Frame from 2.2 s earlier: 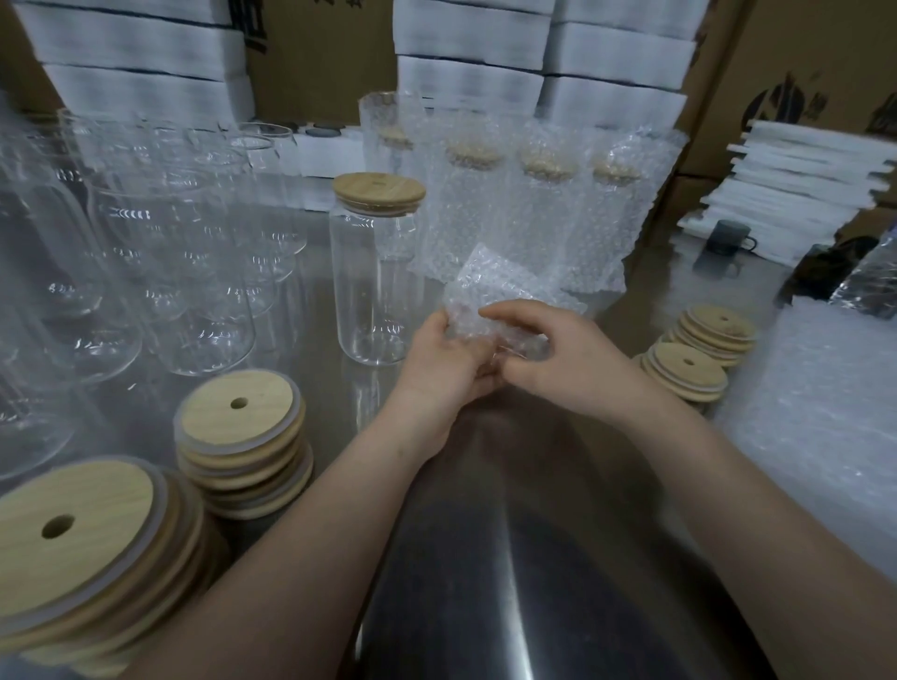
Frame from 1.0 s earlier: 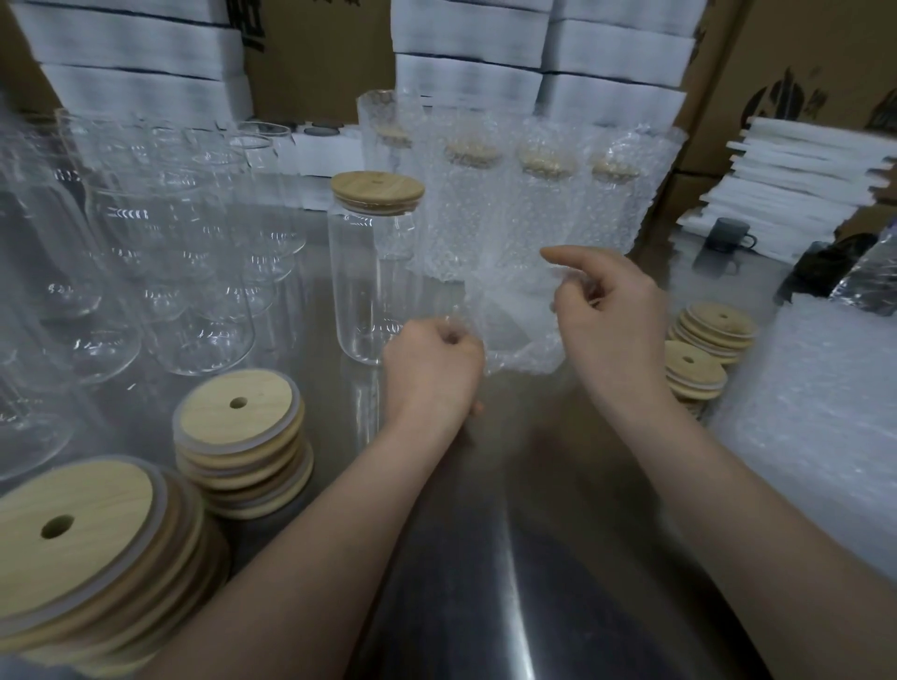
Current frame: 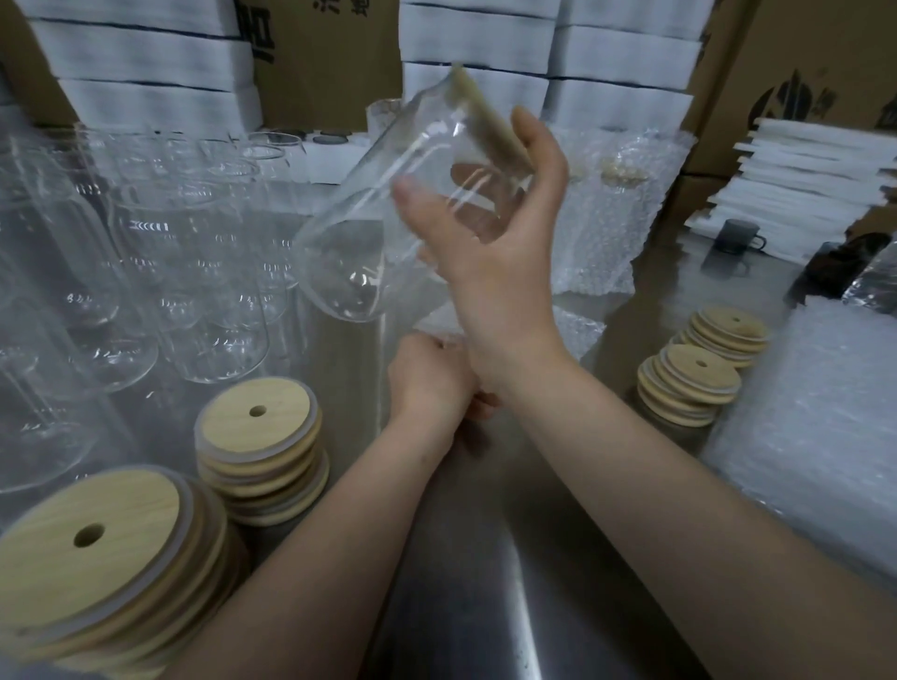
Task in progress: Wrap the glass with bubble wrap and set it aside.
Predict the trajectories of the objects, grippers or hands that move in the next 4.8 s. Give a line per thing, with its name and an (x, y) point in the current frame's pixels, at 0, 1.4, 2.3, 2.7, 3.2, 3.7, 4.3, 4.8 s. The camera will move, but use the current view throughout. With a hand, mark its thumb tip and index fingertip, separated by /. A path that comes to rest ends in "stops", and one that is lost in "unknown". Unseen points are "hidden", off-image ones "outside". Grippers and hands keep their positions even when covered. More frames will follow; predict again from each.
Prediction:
clear glass with bamboo lid: (409, 200) (554, 260) (536, 263) (570, 231) (565, 236) (571, 247) (571, 230) (615, 221)
bubble wrap pouch: (540, 331) (518, 327) (516, 330) (522, 320) (516, 317) (517, 330) (498, 298) (506, 283)
left hand: (465, 357)/(467, 357) (465, 314)/(464, 336) (462, 309)/(466, 334) (484, 340)/(484, 319) (489, 340)/(448, 283) (483, 297)/(498, 261) (525, 332)/(451, 234) (522, 334)/(467, 231)
right hand: (396, 186)/(502, 121) (558, 204)/(603, 171) (524, 228)/(583, 132) (572, 192)/(659, 142) (559, 210)/(655, 175) (565, 219)/(653, 180) (553, 211)/(656, 191) (648, 160)/(717, 204)

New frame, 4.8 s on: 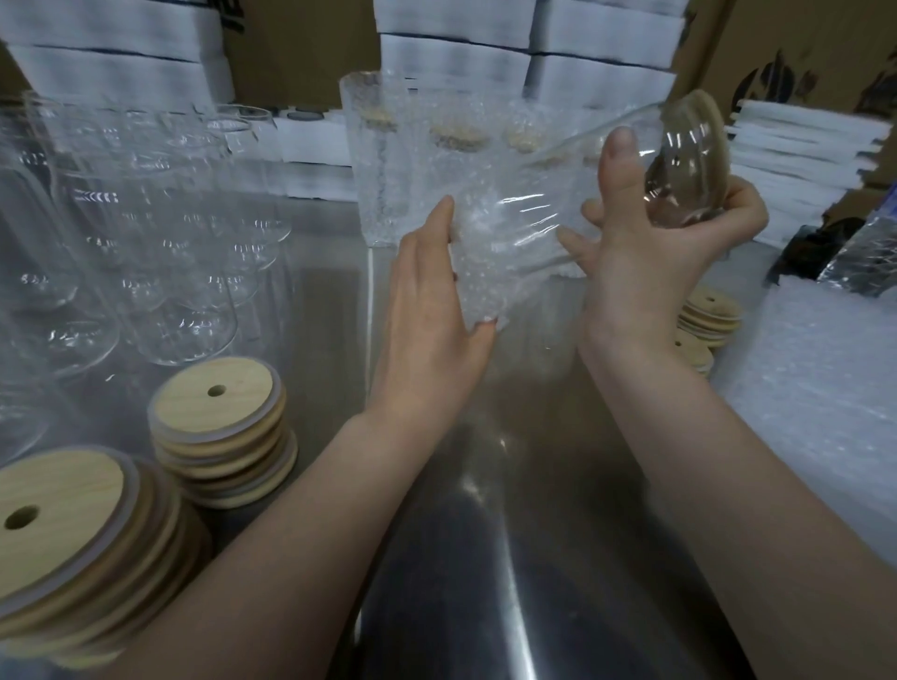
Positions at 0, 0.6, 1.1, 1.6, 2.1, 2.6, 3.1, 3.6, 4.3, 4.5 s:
clear glass with bamboo lid: (589, 193) (530, 210) (529, 217) (511, 212) (478, 224) (458, 251) (455, 265) (455, 270) (465, 280) (460, 281)
bubble wrap pouch: (479, 259) (473, 286) (480, 288) (464, 285) (450, 289) (457, 299) (455, 293) (461, 274) (468, 254) (460, 253)
left hand: (496, 311)/(439, 204) (518, 287)/(434, 190) (550, 321)/(416, 176) (523, 302)/(440, 231) (524, 291)/(444, 220) (517, 286)/(408, 214) (493, 301)/(414, 230) (490, 278)/(429, 214) (442, 207)/(436, 195) (405, 176)/(421, 212)
right hand: (618, 125)/(690, 175) (511, 193)/(627, 172) (507, 194)/(619, 151) (476, 198)/(605, 148) (457, 219)/(537, 162) (535, 213)/(507, 164) (523, 267)/(523, 245) (531, 205)/(540, 199) (586, 170)/(598, 109) (526, 201)/(535, 148)

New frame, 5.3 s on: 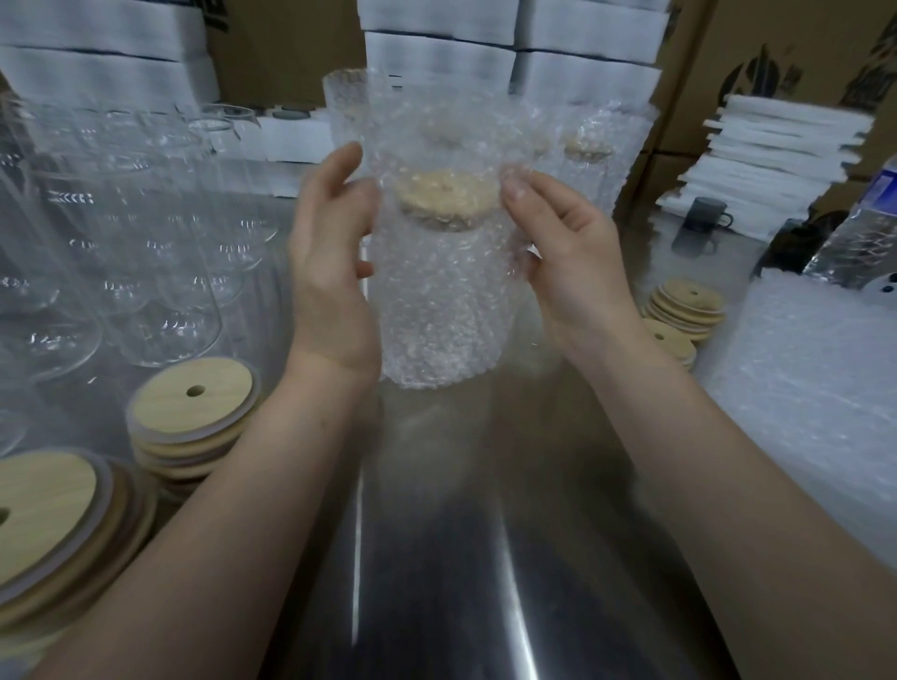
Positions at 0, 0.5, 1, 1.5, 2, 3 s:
clear glass with bamboo lid: (443, 278) (453, 280) (445, 291) (438, 291) (439, 292) (444, 259)
bubble wrap pouch: (443, 245) (451, 246) (445, 255) (438, 254) (439, 266) (444, 259)
left hand: (365, 186)/(374, 147) (383, 180)/(394, 178) (403, 171)/(406, 176) (360, 185)/(366, 147) (370, 246)/(376, 223) (450, 295)/(396, 193)
right hand: (501, 189)/(496, 171) (517, 175)/(522, 174) (520, 179)/(523, 163) (511, 192)/(510, 165) (514, 230)/(516, 214) (411, 246)/(486, 205)

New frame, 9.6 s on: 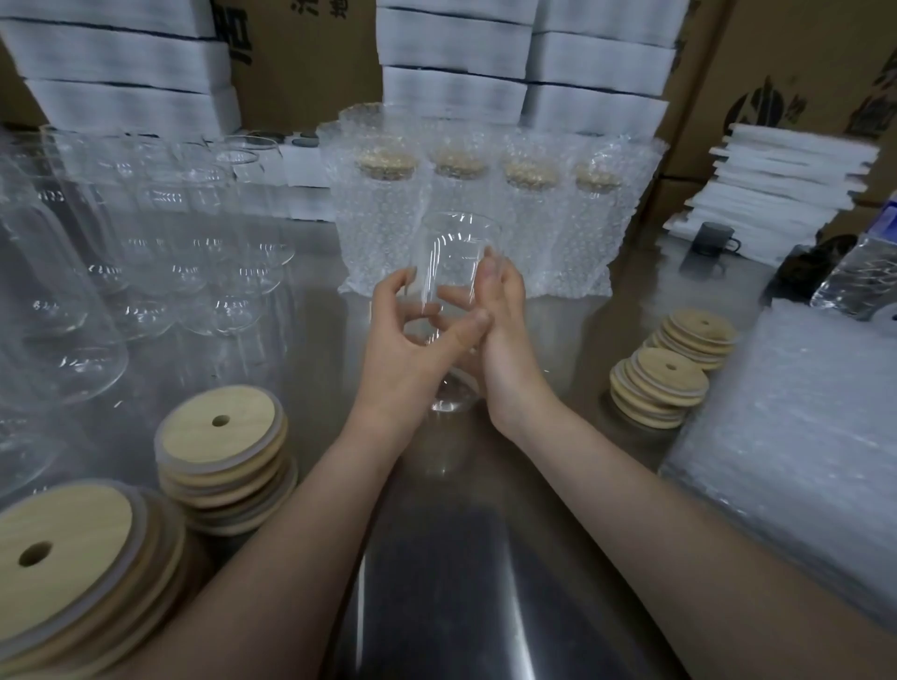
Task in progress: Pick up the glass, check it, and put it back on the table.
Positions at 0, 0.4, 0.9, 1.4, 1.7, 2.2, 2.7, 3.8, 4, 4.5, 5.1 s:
left hand: (496, 318)/(422, 270) (458, 288)/(428, 285) (434, 286)/(413, 245) (472, 271)/(413, 254) (418, 263)/(441, 280) (410, 269)/(413, 238) (470, 270)/(420, 241) (474, 262)/(416, 243) (473, 259)/(427, 246) (400, 255)/(445, 263) (453, 250)/(435, 250)
right hand: (484, 259)/(472, 247) (492, 260)/(459, 258) (481, 256)/(466, 264) (487, 251)/(466, 263) (502, 252)/(462, 270) (481, 244)/(466, 254) (508, 243)/(457, 269) (483, 250)/(456, 256) (481, 247)/(457, 255) (490, 262)/(447, 286) (504, 240)/(454, 259)

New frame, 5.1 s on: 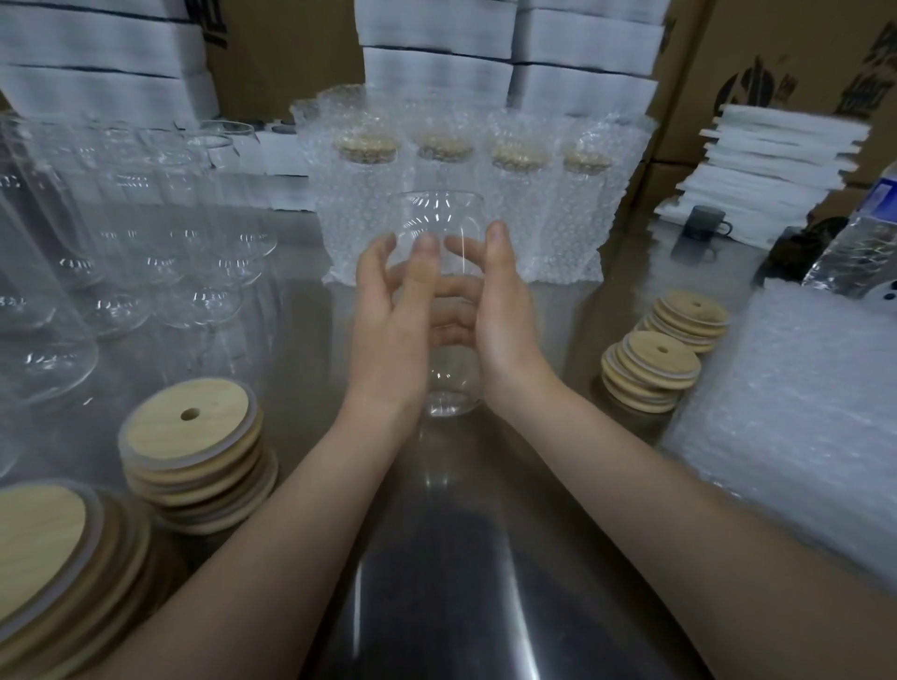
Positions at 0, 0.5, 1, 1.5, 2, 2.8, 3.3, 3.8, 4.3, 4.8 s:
clear glass without lid: (442, 303) (436, 303) (444, 307) (427, 299) (424, 291) (390, 286) (397, 286) (419, 265) (407, 265) (415, 283)
left hand: (430, 227)/(413, 230) (417, 225)/(416, 235) (348, 230)/(421, 236) (339, 230)/(396, 232) (490, 271)/(405, 195) (428, 319)/(419, 218) (411, 322)/(435, 233) (473, 290)/(376, 212) (458, 295)/(365, 216) (464, 323)/(406, 224)
right hand: (485, 218)/(435, 240) (491, 219)/(439, 258) (448, 267)/(452, 264) (451, 216)/(417, 219) (467, 222)/(439, 211) (457, 233)/(466, 242) (484, 248)/(471, 242) (474, 228)/(448, 208) (419, 271)/(438, 214) (451, 232)/(487, 245)

